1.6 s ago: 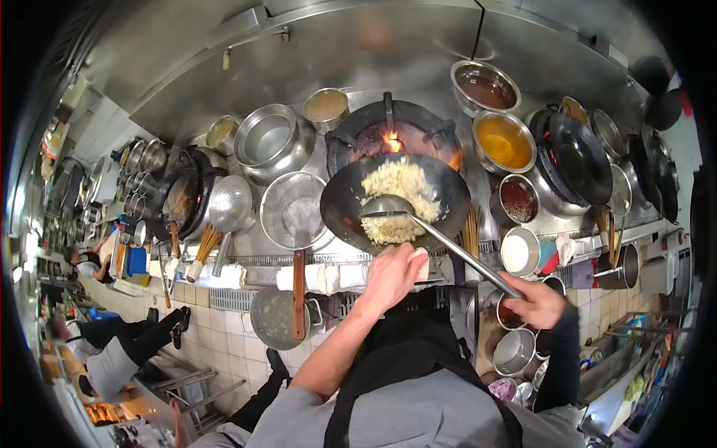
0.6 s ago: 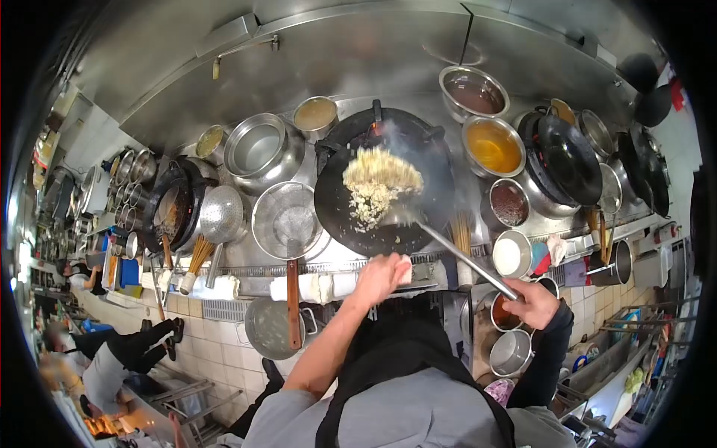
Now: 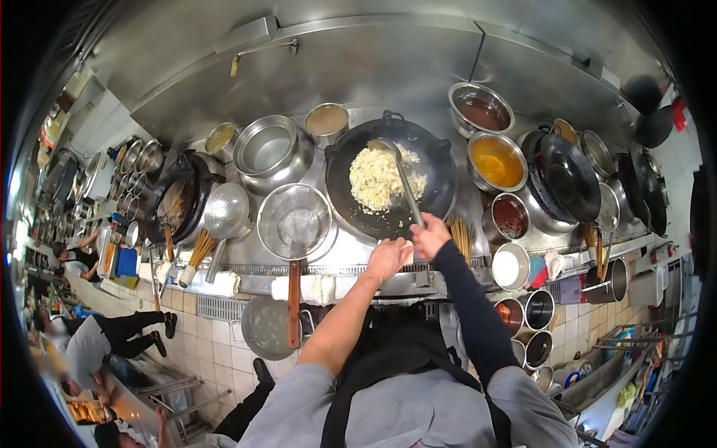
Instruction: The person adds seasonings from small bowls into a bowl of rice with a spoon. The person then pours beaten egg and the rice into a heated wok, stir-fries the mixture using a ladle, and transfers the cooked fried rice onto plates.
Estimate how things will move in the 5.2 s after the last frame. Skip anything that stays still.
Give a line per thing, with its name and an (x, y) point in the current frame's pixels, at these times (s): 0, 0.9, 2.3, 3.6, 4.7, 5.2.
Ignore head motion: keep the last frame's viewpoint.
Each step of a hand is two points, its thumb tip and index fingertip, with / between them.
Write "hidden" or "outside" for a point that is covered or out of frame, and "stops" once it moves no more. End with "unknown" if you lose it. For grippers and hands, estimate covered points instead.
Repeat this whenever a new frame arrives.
black wok: (391, 181) (391, 181) (397, 212) (393, 179) stops
long steel ladle: (403, 181) (390, 200) (434, 218) (407, 185) (420, 223) (404, 191)
pink cloth: (406, 253) (406, 252) (412, 302) (393, 251) (393, 251) (409, 247)
left hand: (409, 248)/(401, 247) (409, 249)/(402, 248) (413, 297)/(406, 292) (355, 287)/(350, 277) (357, 286)/(352, 277) (413, 249)/(405, 248)
right hand: (414, 230)/(413, 225) (411, 237)/(409, 236) (471, 278)/(470, 256) (420, 231)/(421, 219) (441, 270)/(436, 266) (425, 244)/(425, 225)

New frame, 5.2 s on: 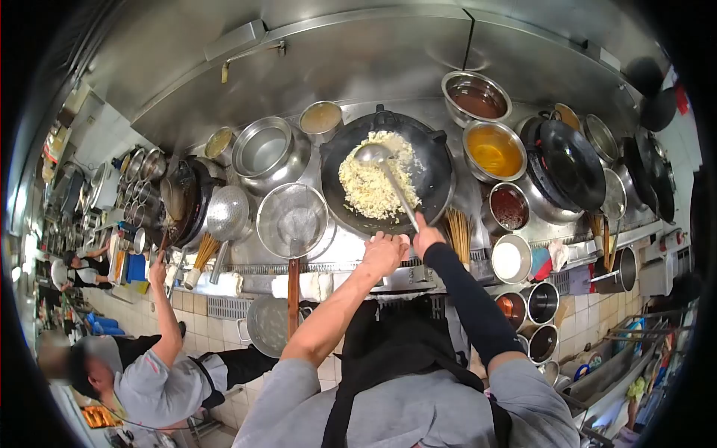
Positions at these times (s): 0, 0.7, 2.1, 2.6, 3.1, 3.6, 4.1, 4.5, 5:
black wok: (388, 175) (384, 211) (376, 175) (382, 174) (385, 174) (386, 173) (384, 172) (386, 176) (386, 200)
long steel ladle: (395, 186) (420, 212) (397, 172) (390, 171) (380, 199) (409, 218) (437, 204) (402, 220) (425, 215)
pink cloth: (402, 242) (403, 305) (398, 247) (399, 246) (401, 246) (401, 246) (400, 246) (398, 245) (407, 284)
left hand: (406, 244)/(398, 243) (406, 300)/(399, 296) (401, 244)/(394, 244) (403, 244)/(396, 244) (402, 243)/(395, 244) (402, 242)/(396, 238) (402, 242)/(397, 235) (401, 244)/(396, 243) (409, 283)/(402, 280)
right hand: (419, 239)/(420, 219) (456, 277)/(458, 254) (414, 233)/(422, 208) (408, 209)/(405, 206) (408, 232)/(403, 230) (431, 258)/(426, 249) (450, 240)/(452, 241) (441, 266)/(436, 241) (461, 271)/(462, 249)

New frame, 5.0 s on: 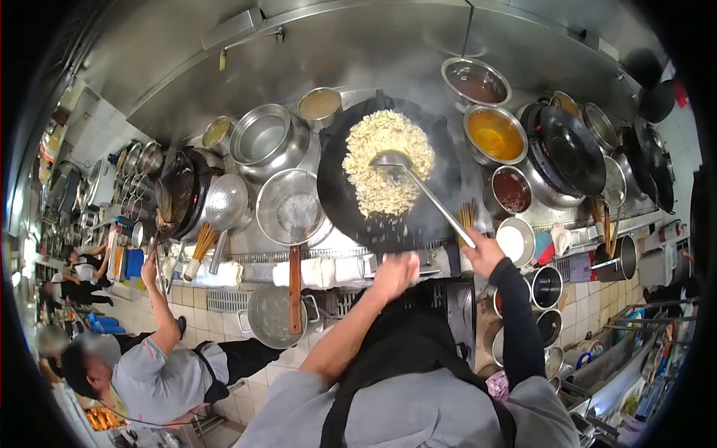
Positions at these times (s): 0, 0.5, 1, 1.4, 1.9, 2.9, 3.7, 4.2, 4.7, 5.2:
black wok: (389, 181) (388, 180) (382, 156) (381, 157) (384, 156) (388, 155) (388, 182) (388, 183) (385, 157) (384, 156)
long steel ladle: (429, 195) (427, 187) (431, 181) (404, 156) (390, 154) (436, 195) (447, 228) (443, 215) (453, 215) (397, 157)
pink cloth: (412, 267) (410, 264) (401, 230) (402, 228) (402, 228) (403, 227) (414, 238) (410, 240) (401, 233) (403, 230)
left hand: (414, 265)/(406, 263) (411, 264)/(403, 260) (404, 228)/(398, 229) (402, 235)/(398, 221) (396, 240)/(398, 219) (414, 237)/(399, 218) (418, 234)/(405, 237) (413, 238)/(405, 240) (406, 229)/(397, 230) (406, 226)/(398, 226)
right hand: (467, 252)/(467, 229) (464, 245)/(465, 222) (449, 233)/(452, 221) (426, 213)/(431, 191) (410, 196)/(407, 193) (463, 230)/(463, 233) (501, 269)/(491, 252) (490, 249)/(487, 236) (498, 255)/(497, 238) (407, 203)/(407, 198)

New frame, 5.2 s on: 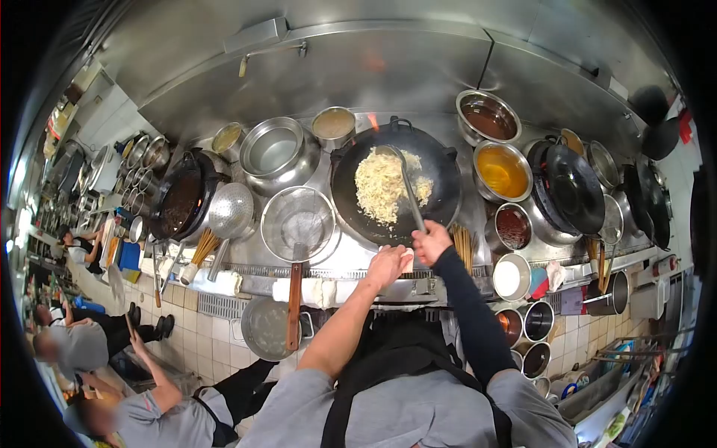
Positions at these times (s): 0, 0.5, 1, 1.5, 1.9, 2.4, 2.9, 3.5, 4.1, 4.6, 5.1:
black wok: (395, 186) (396, 185) (397, 186) (400, 187) (400, 184) (398, 208) (399, 244) (396, 205) (395, 185) stops
long steel ladle: (409, 189) (407, 196) (404, 202) (411, 225) (443, 225) (440, 252) (446, 237) (462, 267) (413, 187) (410, 191) (406, 208)
pink cloth: (407, 260) (408, 258) (409, 260) (411, 260) (411, 257) (418, 274) (420, 322) (411, 275) (409, 261) stops
left hand: (410, 256)/(403, 255) (411, 255)/(402, 255) (410, 256)/(404, 255) (412, 257)/(403, 256) (411, 256)/(404, 255) (417, 266)/(406, 267) (416, 313)/(407, 308) (412, 273)/(403, 269) (412, 257)/(404, 253) (412, 261)/(406, 252) (399, 280)/(397, 252)
right hand: (414, 235)/(415, 230) (416, 237)/(415, 235) (415, 248)/(415, 245) (423, 274)/(420, 264) (452, 262)/(448, 252) (487, 309)/(481, 280) (484, 295)/(482, 274) (504, 312)/(502, 291) (423, 230)/(425, 216) (420, 235)/(420, 224) (419, 256)/(415, 249)

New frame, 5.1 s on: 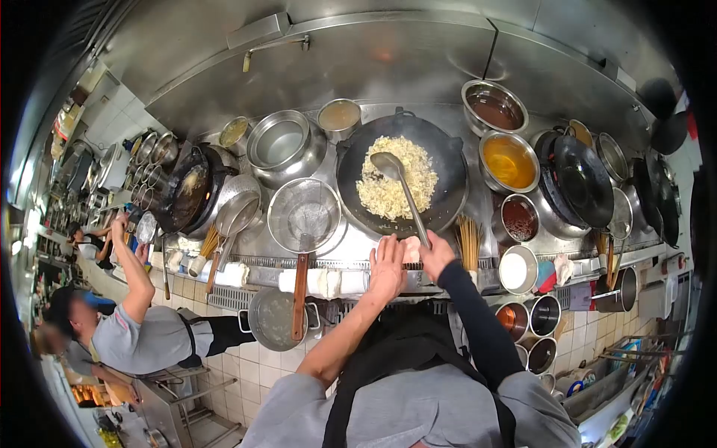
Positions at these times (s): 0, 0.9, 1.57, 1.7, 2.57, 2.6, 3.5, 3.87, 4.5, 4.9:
black wok: (401, 177) (401, 177) (405, 178) (405, 180) (405, 222) (403, 214) (401, 175) stops
long steel ladle: (409, 198) (450, 245) (444, 204) (416, 203) (460, 258) (458, 252) (420, 221) (454, 235) (424, 190) (430, 230)
pink cloth: (409, 249) (409, 249) (418, 251) (417, 251) (422, 282) (421, 272) (411, 249) (412, 244) (399, 274) (403, 273)
left hand: (402, 271)/(401, 242) (374, 301)/(365, 284) (418, 247)/(411, 247) (417, 244)/(408, 247) (421, 282)/(410, 280) (420, 275)/(410, 273) (403, 258)/(407, 238) (409, 255)/(414, 242) (390, 269)/(391, 266) (406, 304)/(412, 288)
right hand: (423, 247)/(419, 239) (492, 286)/(488, 265) (463, 253)/(464, 232) (434, 252)/(438, 231) (504, 300)/(498, 279) (501, 293)/(495, 275) (431, 269)/(426, 268) (471, 283)/(474, 256) (438, 238)/(441, 215) (440, 286)/(448, 264)

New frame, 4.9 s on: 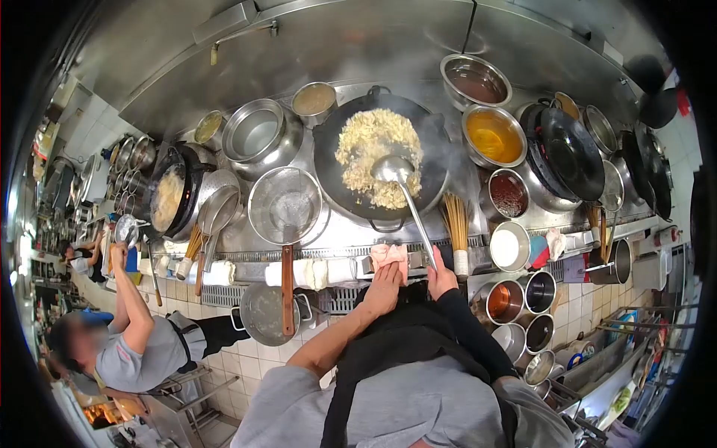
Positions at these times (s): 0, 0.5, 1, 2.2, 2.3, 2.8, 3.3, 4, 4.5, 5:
black wok: (381, 158) (381, 158) (381, 158) (381, 158) (381, 158) (381, 158) (383, 159) (378, 188) (378, 198) (379, 214)
long steel ladle: (414, 212) (410, 181) (388, 200) (392, 187) (400, 205) (477, 235) (392, 223) (416, 210) (420, 207) (434, 215)
rolled white cloth: (311, 273) (311, 273) (314, 269) (358, 284) (354, 284) (346, 285) (375, 226) (378, 274) (373, 287) (376, 294)
left hand: (396, 289)/(400, 273) (355, 270)/(347, 258) (333, 271)/(303, 265) (368, 282)/(370, 275) (365, 282)/(368, 276) (352, 275)/(360, 274) (384, 214)/(386, 220) (390, 272)/(391, 269) (386, 274)/(390, 275) (389, 284)/(392, 284)
right hand: (430, 268)/(436, 246) (429, 223)/(427, 215) (420, 241)/(417, 216) (414, 228)/(417, 206) (426, 251)/(429, 228) (509, 286)/(507, 258) (414, 266)/(418, 243) (438, 267)/(445, 246) (450, 270)/(454, 244) (471, 275)/(470, 247)

